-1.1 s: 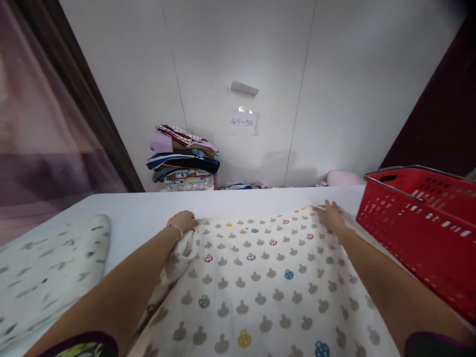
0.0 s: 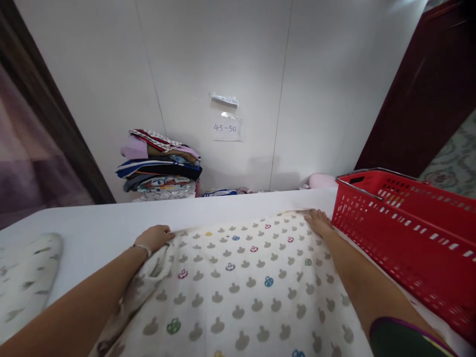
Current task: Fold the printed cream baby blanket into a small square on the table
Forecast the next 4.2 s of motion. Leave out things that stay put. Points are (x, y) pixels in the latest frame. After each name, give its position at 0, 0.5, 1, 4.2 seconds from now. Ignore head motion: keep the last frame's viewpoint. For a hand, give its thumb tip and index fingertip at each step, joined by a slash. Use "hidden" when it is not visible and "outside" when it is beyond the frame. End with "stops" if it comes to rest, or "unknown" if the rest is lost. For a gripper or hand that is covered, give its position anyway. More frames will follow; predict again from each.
cream mushroom-print baby blanket: (242, 286) (240, 322) outside outside
left hand: (172, 235)/(169, 238) (137, 239)/(119, 248) outside outside
right hand: (307, 216)/(311, 212) (302, 238)/(300, 234) (195, 355)/(193, 337) (276, 264)/(278, 261)

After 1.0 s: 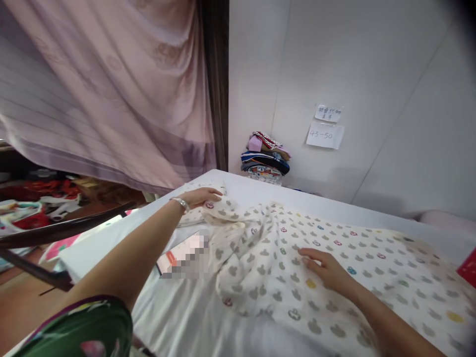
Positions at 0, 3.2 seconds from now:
cream mushroom-print baby blanket: (312, 268) (332, 280)
left hand: (223, 201)/(224, 196) (296, 239)/(286, 245)
right hand: (306, 259)/(298, 254) (377, 243)/(376, 244)

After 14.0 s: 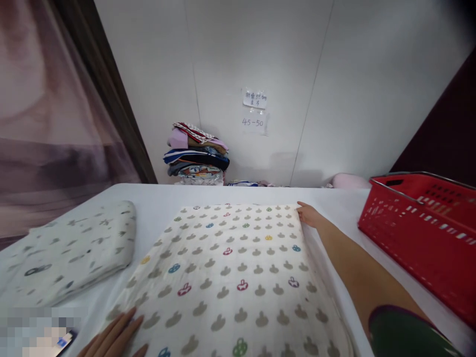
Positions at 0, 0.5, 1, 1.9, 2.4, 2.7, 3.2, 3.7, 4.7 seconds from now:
cream mushroom-print baby blanket: (227, 273) (226, 277) (227, 282) (223, 264) (219, 270) (220, 280) (216, 287) (214, 286) (216, 276)
right hand: (294, 208)/(296, 203) (299, 212)/(300, 209) (309, 249)/(307, 245) (309, 252)/(308, 251) (312, 260)/(307, 252) (324, 287)/(313, 256) (341, 308)/(327, 273) (342, 308)/(329, 277) (319, 273)/(313, 249)

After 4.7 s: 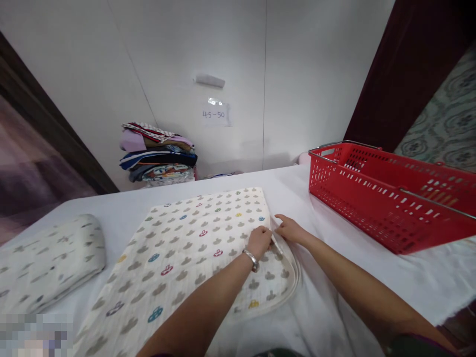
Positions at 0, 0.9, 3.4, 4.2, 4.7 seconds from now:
cream mushroom-print baby blanket: (193, 256) (200, 260) (214, 250) (217, 244) (212, 247)
left hand: (269, 234)/(270, 238) (270, 243)/(270, 240) (152, 212)/(145, 213) (173, 200)/(176, 200) (195, 212)/(195, 205)
right hand: (278, 231)/(274, 216) (274, 217)/(273, 211) (257, 191)/(259, 191) (248, 187)/(248, 188) (226, 205)/(225, 198)

